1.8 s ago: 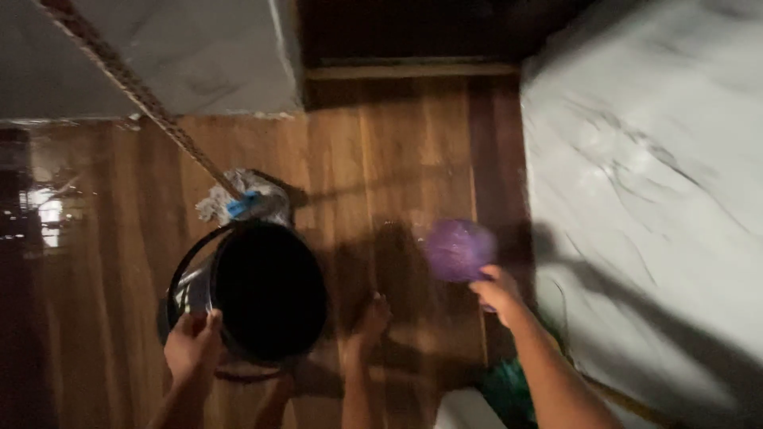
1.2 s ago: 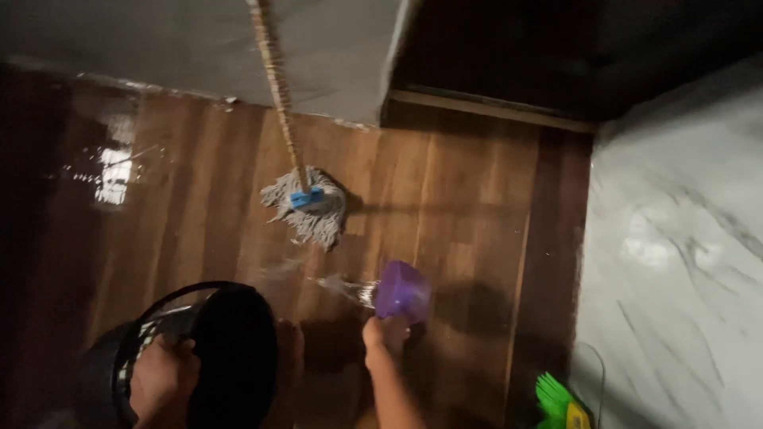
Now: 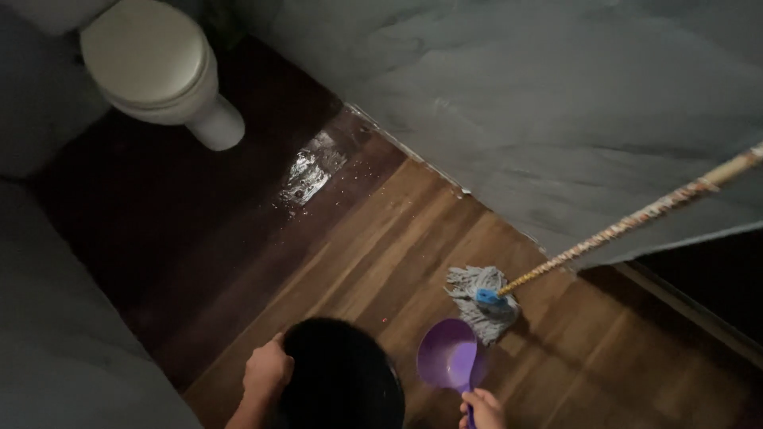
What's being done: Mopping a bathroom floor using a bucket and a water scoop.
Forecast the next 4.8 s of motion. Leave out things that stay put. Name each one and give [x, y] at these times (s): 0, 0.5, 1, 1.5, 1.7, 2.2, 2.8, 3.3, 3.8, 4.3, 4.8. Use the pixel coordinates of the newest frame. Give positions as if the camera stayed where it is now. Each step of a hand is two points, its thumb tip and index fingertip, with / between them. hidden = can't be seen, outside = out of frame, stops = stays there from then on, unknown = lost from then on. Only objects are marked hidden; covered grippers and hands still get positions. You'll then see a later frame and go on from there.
black plastic bucket: [336, 377] [282, 379] [227, 375] [208, 380] [191, 362] [175, 365] [162, 371] [150, 377] [142, 381] stops
purple water scoop: [449, 355] [395, 323] [299, 275] [288, 289] [285, 286] [225, 289] [218, 305] [182, 342] [173, 372] [174, 371] [142, 387]
left hand: [280, 358]/[279, 332] [222, 360]/[223, 365] [163, 352]/[162, 364] [146, 379]/[144, 392] [139, 388]/[137, 413] [184, 415]/outside [198, 404]/[201, 417] [206, 403]/[212, 409] [186, 390]/[221, 373] [187, 378]/[197, 376] [144, 403]/[152, 397]
right hand: [465, 392]/[465, 390] [412, 350]/[412, 352] [315, 297]/[314, 297] [307, 307]/[307, 309] [309, 310]/[307, 308] [259, 317]/[260, 308] [258, 329]/[258, 320] [235, 356]/[233, 348] [199, 385]/[198, 381] [201, 344]/[202, 355] [164, 350]/[168, 356]

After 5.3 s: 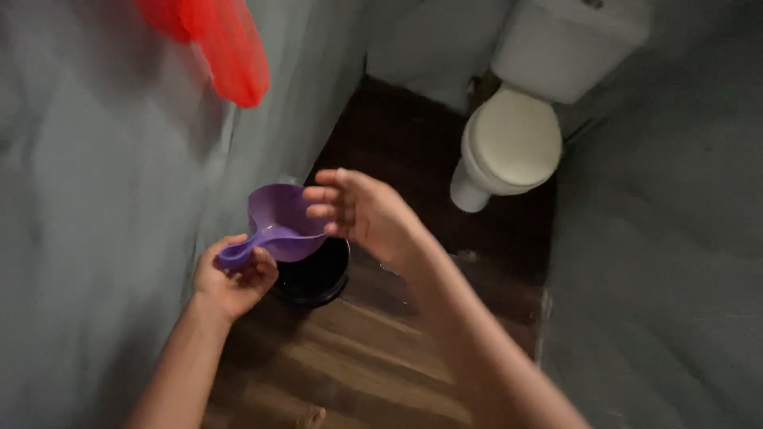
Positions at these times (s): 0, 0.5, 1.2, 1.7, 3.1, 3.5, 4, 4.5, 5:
purple water scoop: [284, 224] [264, 206] [244, 179] [306, 136] [296, 171] [271, 169] [255, 154] [312, 176] [285, 185]
left hand: [240, 236]/[249, 247] [222, 233]/[227, 243] [182, 226]/[191, 236] [229, 155]/[241, 170] [250, 168]/[263, 173] [248, 179]/[254, 184] [278, 192]/[254, 185] [319, 225]/[298, 207] [293, 252]/[304, 254]
right hand: [348, 175]/[321, 180] outside outside outside [252, 148]/[231, 147] [309, 146]/[298, 146] [276, 183]/[273, 205] [302, 222]/[293, 231] [316, 219]/[329, 194]

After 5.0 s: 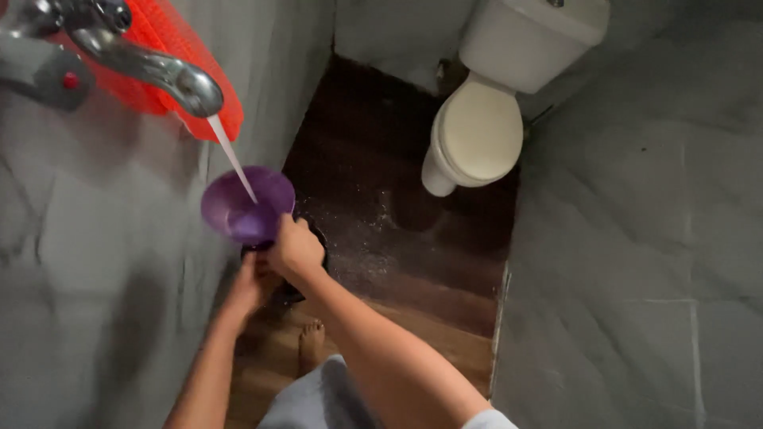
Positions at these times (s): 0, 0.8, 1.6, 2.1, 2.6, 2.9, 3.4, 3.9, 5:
purple water scoop: [248, 207] [215, 206] [171, 210] [196, 205] [217, 209] [216, 221] [216, 222] [223, 229] [209, 246]
left hand: [260, 260]/[271, 259] [193, 229]/[188, 231] [153, 239]/[168, 221] [164, 237]/[169, 222] [176, 228]/[198, 215] [178, 233]/[196, 221] [188, 233]/[199, 221] [185, 239]/[200, 228] [172, 253]/[191, 245]
right hand: [272, 246]/[284, 223] [258, 243]/[268, 210] [293, 241]/[233, 259] [323, 256]/[248, 263] [334, 275]/[263, 275] [358, 271]/[289, 259] [362, 281]/[314, 266] [310, 270]/[285, 265] [314, 240]/[291, 235]

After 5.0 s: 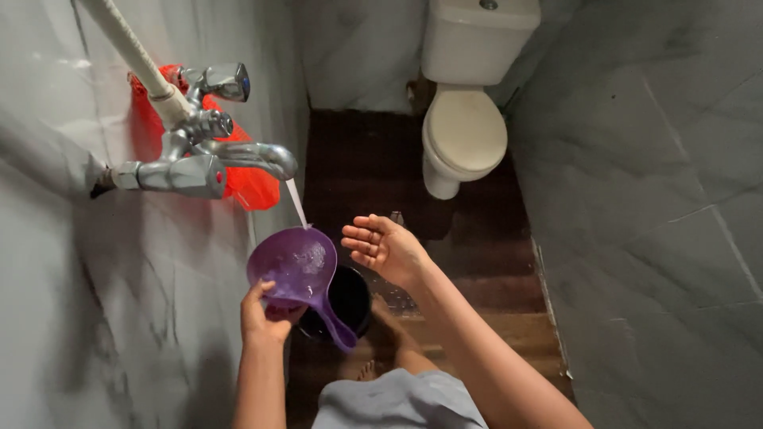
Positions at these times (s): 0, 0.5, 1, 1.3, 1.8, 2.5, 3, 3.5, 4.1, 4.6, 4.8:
purple water scoop: [293, 269] [292, 288] [433, 270] [551, 305] [600, 382] [670, 374] [700, 345] [471, 266] [350, 323] [278, 291] [279, 272]
left hand: [271, 282]/[278, 277] [264, 305]/[270, 298] [403, 272]/[407, 278] [525, 296]/[526, 297] [583, 364]/[586, 372] [665, 372]/[664, 332] [688, 375]/[692, 319] [463, 285]/[440, 286] [337, 317]/[298, 334] [256, 285]/[234, 316] [253, 269]/[252, 287]
right hand: [376, 216]/[357, 221] [357, 224]/[339, 238] [408, 285]/[418, 286] [518, 296]/[524, 296] outside [619, 424]/[622, 428] outside [626, 428]/[594, 411] [511, 315]/[482, 317] [412, 277]/[397, 283] [398, 277]/[386, 283]

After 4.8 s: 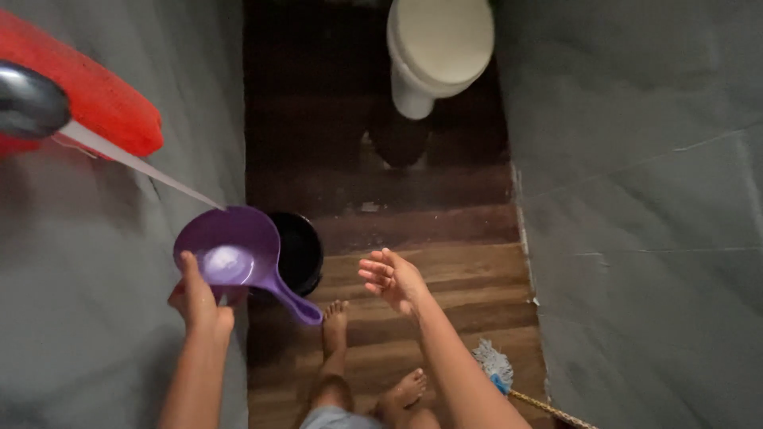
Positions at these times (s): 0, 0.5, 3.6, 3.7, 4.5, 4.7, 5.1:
black plastic bucket: [292, 253] [292, 253] [366, 239] [340, 243] [297, 243] [293, 251] [284, 254]
purple water scoop: [229, 250] [245, 231] hidden [248, 224] [221, 263] [233, 259] [272, 249]
left hand: [188, 254]/[193, 270] [221, 240]/[227, 247] unknown
right hand: [386, 252]/[371, 255] [353, 215]/[327, 225] [404, 258]/[396, 255] [376, 253]/[371, 253] [328, 284]/[316, 280] [318, 296]/[314, 294] [312, 288]/[307, 279]

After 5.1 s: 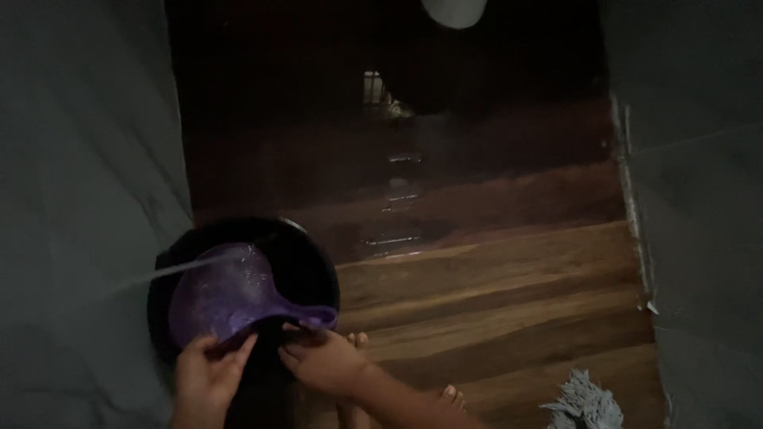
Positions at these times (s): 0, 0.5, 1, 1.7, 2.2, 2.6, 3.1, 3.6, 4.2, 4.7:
black plastic bucket: [244, 304] [217, 320] stops
purple water scoop: [227, 294] [240, 298] [252, 314] stops
left hand: [215, 333]/[224, 339] [230, 320]/[235, 337] [215, 296]/[240, 298] unknown
right hand: [297, 360]/[288, 344] [400, 246]/[361, 259] [427, 239]/[347, 234] unknown

